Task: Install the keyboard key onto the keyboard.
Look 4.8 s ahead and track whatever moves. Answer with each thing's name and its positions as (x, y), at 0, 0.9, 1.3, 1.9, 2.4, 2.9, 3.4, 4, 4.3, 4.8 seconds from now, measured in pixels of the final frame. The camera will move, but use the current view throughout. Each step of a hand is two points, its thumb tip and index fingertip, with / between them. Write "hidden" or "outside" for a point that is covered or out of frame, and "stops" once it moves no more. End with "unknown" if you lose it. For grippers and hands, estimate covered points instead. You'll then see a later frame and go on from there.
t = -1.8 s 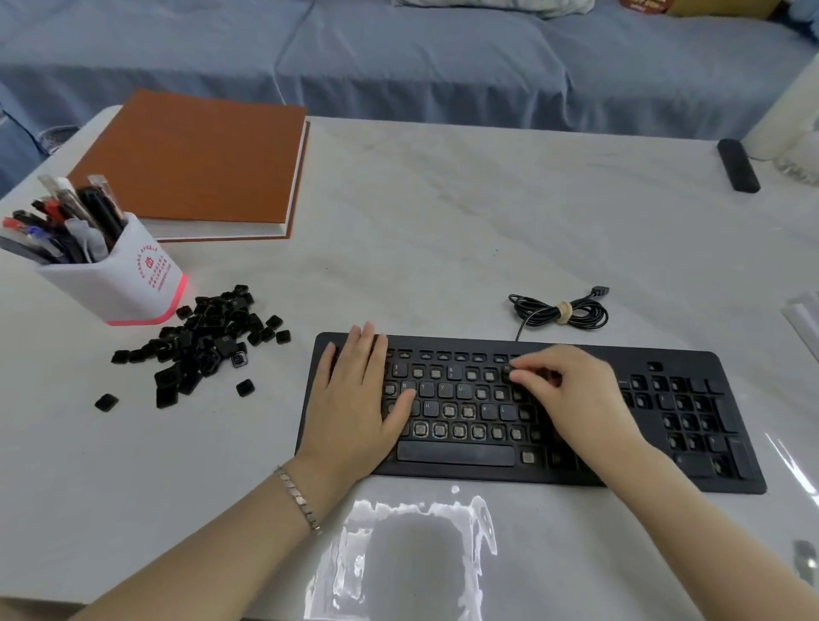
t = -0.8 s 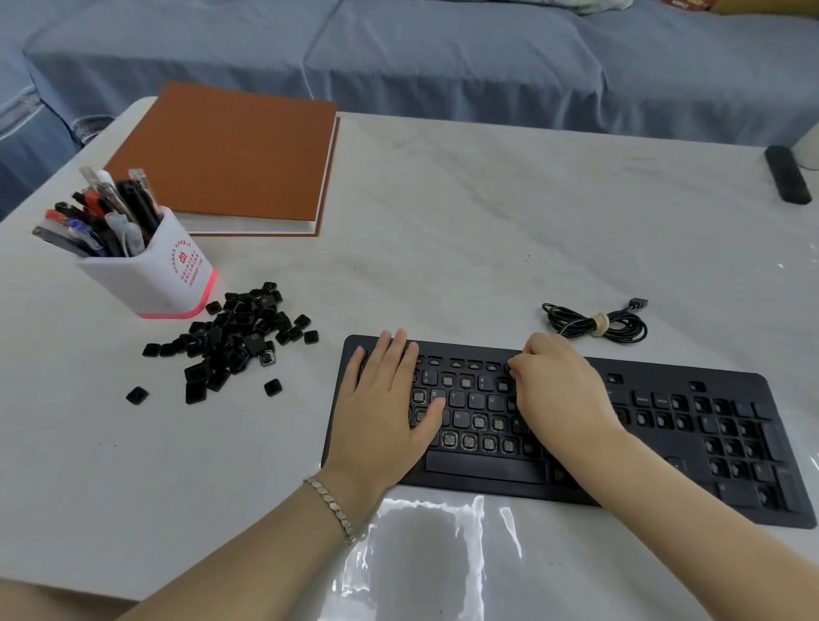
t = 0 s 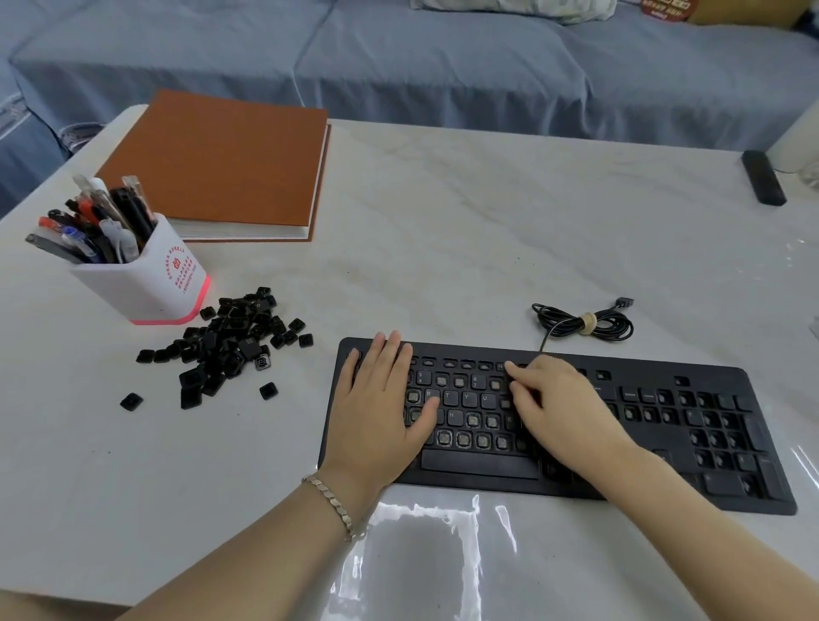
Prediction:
square black keycap: hidden (548, 422) (533, 420) (524, 446) (565, 453) (581, 406) (574, 408) stops
right hand: (511, 382)/(502, 364) (532, 435)/(528, 401) (510, 443)/(513, 395) (498, 463)/(512, 438) (545, 462)/(553, 440) (562, 417)/(568, 399) (551, 417)/(563, 401) (548, 414)/(555, 400) (557, 424)/(569, 401) (557, 432)/(562, 415)

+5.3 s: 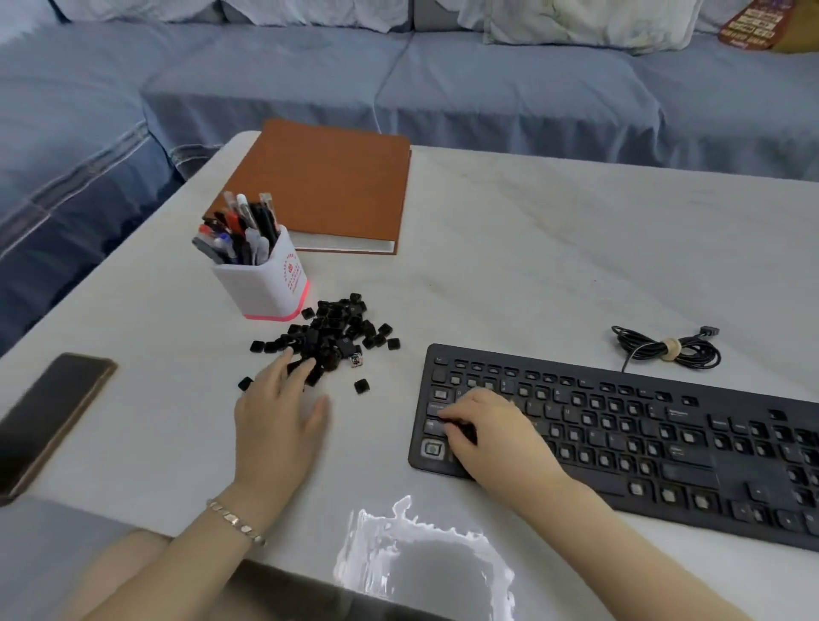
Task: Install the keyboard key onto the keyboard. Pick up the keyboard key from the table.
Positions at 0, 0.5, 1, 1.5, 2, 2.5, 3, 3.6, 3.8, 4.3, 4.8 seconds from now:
black letter keycap: (361, 385) (376, 393) (393, 402) (453, 381) (513, 412) (560, 441) (594, 452) (552, 447) (551, 447) (551, 448) hidden
black Ctrl keycap: (312, 375) (298, 388) (302, 401) (345, 405) (399, 411) (457, 421) (453, 454) (431, 466) (437, 464) (445, 442) (502, 434)
black Alt keycap: (301, 369) (301, 369) hidden hidden hidden (471, 444) hidden hidden hidden (425, 472) hidden
left hand: (327, 395)/(313, 369) (305, 397)/(301, 378) (313, 403)/(320, 371) (323, 369)/(328, 374) (404, 383)/(424, 403) (474, 420)/(492, 425) (447, 422)/(466, 449) (434, 424)/(455, 458) (438, 429)/(460, 466) (439, 433)/(475, 460) (490, 430)/(498, 437)
right hand: (444, 413)/(431, 406) (370, 400)/(351, 385) (391, 406)/(383, 389) (457, 382)/(441, 367) (516, 414)/(499, 396) (547, 455)/(544, 427) (581, 464)/(581, 445) (545, 445)/(535, 431) (544, 445)/(534, 430) (553, 453)/(545, 441) (536, 434)/(525, 435)

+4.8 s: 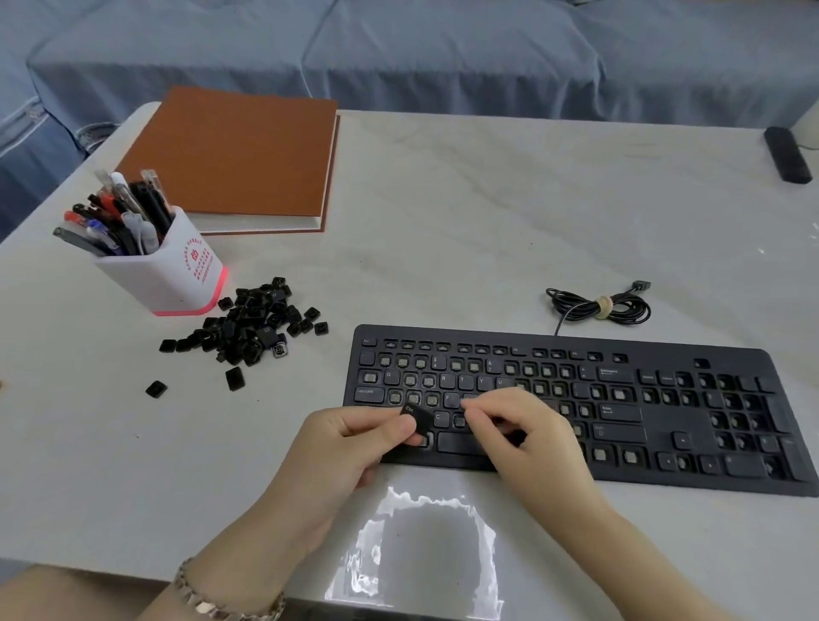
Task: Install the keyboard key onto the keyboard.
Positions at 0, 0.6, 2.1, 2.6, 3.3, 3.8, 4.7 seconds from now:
black Ctrl keycap: (417, 417) (467, 431) (363, 436) (362, 435) (364, 435) (363, 435) hidden
left hand: (409, 413)/(419, 419) (363, 427)/(391, 411) (344, 433)/(348, 439) (348, 425)/(350, 442) (369, 419)/(337, 437) (347, 424)/(342, 430) (365, 400)/(409, 377)
right hand: (462, 411)/(449, 414) (471, 434)/(464, 418) (361, 449)/(360, 428) (360, 440)/(357, 426) (456, 360)/(485, 322) (458, 360)/(487, 330) (459, 359)/(487, 332)

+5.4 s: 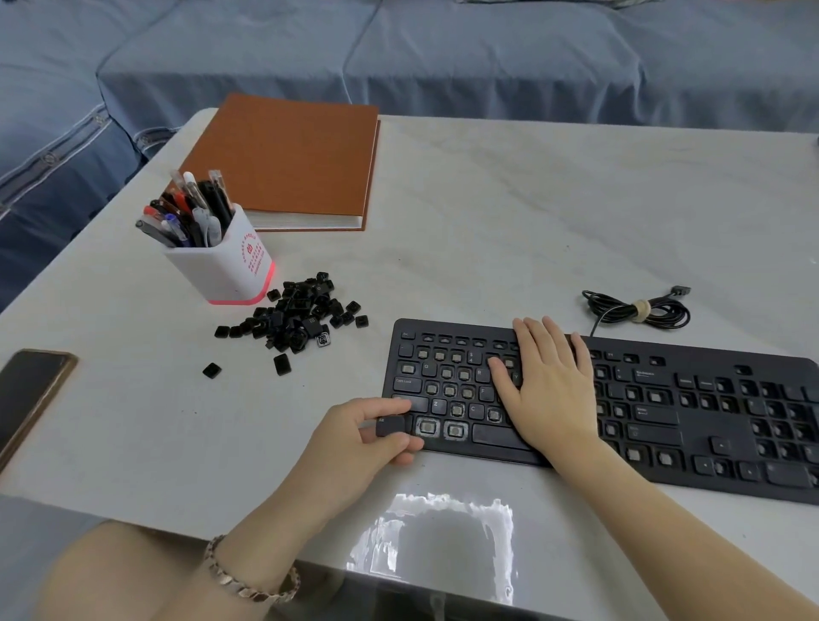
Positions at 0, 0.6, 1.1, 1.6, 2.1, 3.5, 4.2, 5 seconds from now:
black Alt keycap: (392, 425) (436, 428) (450, 430) stops
left hand: (408, 430)/(418, 397) (449, 436)/(453, 415) (457, 439)/(458, 418) (461, 433)/(466, 415) (467, 434)/(471, 415) (461, 430)/(462, 427) (456, 430)/(460, 416) (399, 395)/(397, 423)
right hand: (495, 354)/(521, 330) (496, 355)/(521, 331) (496, 354)/(521, 331) (495, 354)/(520, 331) (499, 358)/(518, 325) (570, 373)/(589, 341) (570, 372)/(589, 342) (490, 371)/(484, 352)

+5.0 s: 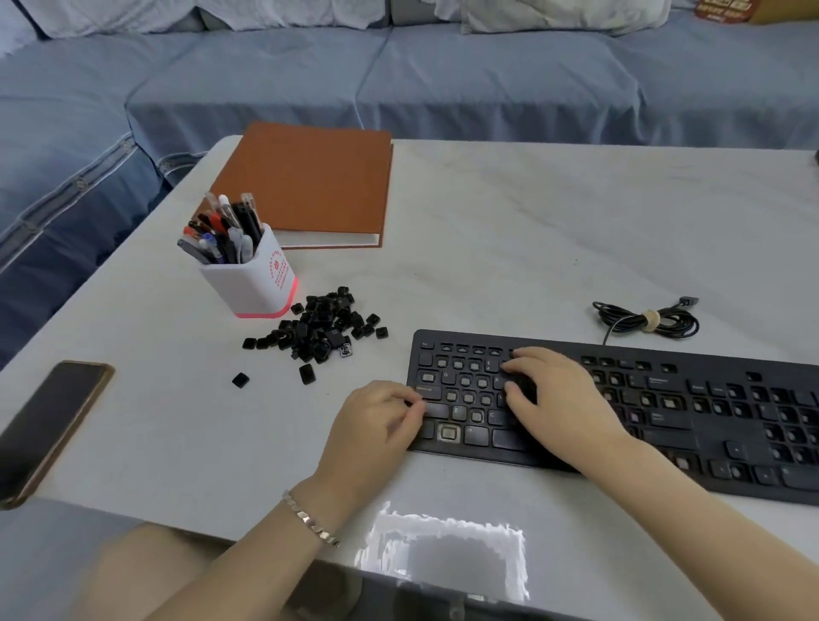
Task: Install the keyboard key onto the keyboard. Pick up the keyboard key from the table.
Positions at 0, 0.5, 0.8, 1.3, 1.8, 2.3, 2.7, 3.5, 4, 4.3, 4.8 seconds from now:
black Tab keycap: (307, 374) (307, 374) (292, 380) (301, 369) (372, 393) (444, 409) (434, 374) (432, 377) stops
black letter keycap: hidden hidden (346, 355) (358, 371) (436, 409) hidden hidden hidden hidden (498, 375) (521, 383)
left hand: (422, 400)/(420, 429) (314, 375)/(309, 356) (278, 374)/(294, 372) (283, 368)/(306, 356) (367, 397)/(376, 384) (435, 400)/(439, 400) (410, 363)/(421, 360) (432, 371)/(422, 370) (429, 370)/(420, 373) (412, 367)/(425, 369) (407, 376)/(426, 368)
right hand: (508, 379)/(501, 361) (355, 362)/(340, 345) (343, 352)/(336, 345) (363, 360)/(345, 362) (424, 394)/(414, 379) (440, 412)/(432, 393) (433, 373)/(432, 356) (432, 371)/(425, 360) (496, 385)/(488, 366) (499, 389)/(486, 356) (531, 398)/(510, 369)

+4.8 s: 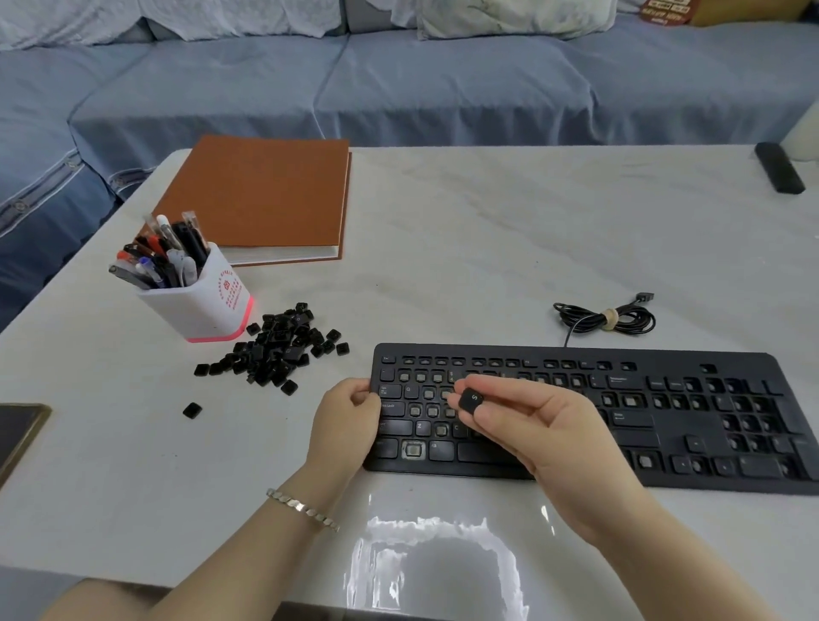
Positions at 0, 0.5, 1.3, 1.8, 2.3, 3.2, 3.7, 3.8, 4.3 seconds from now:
black letter keycap: (470, 401) (508, 417) (456, 406) (435, 408) (435, 409) hidden hidden hidden hidden
square black keycap: hidden hidden hidden hidden hidden (305, 362) (324, 377) (356, 385) (452, 412)
square black keycap: hidden hidden hidden hidden hidden hidden (302, 392) (332, 397) (382, 403)
left hand: (368, 393)/(388, 383) (412, 401)/(408, 362) (414, 427)/(401, 374) (409, 425)/(388, 369) (410, 426)/(390, 370) (296, 368)/(297, 349) (326, 383)/(326, 371) (358, 391)/(361, 379) (381, 377)/(387, 372)
right hand: (479, 418)/(459, 386) (513, 415)/(495, 398) (449, 408)/(442, 395) (425, 405)/(418, 386) (440, 423)/(438, 401) (447, 433)/(435, 406) (409, 404)/(399, 388) (369, 400)/(374, 373) (454, 417)/(446, 395)

